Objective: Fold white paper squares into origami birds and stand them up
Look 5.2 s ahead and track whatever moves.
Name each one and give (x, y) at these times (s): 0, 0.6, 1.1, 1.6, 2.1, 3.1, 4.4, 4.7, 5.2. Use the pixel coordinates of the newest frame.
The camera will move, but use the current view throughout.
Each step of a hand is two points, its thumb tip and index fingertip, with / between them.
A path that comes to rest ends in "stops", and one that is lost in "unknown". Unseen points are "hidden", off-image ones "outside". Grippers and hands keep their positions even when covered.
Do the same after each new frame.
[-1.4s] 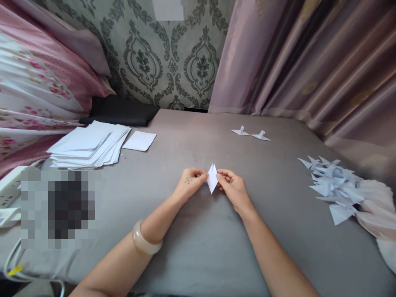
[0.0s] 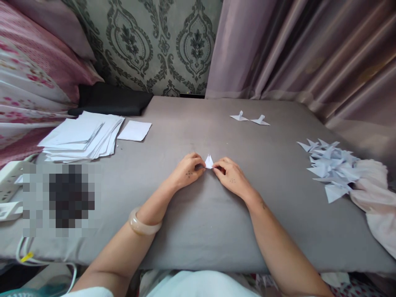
left hand: (203, 169)/(207, 169) (205, 164)/(205, 167) (205, 164)/(205, 167) (205, 164)/(203, 168) (205, 164)/(202, 168) (205, 164)/(202, 165) (212, 173)/(211, 166) (211, 169)/(212, 164) (206, 168)/(207, 165)

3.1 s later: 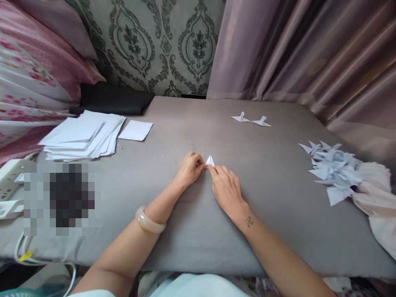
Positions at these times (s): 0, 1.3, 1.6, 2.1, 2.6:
left hand: (206, 165)/(204, 166) (214, 173)/(212, 166) (212, 170)/(214, 165) (207, 168)/(209, 165) (202, 169)/(206, 167)
right hand: (215, 175)/(209, 169) (220, 176)/(213, 172) (221, 175)/(213, 173) (217, 170)/(216, 164) (216, 171)/(212, 172)

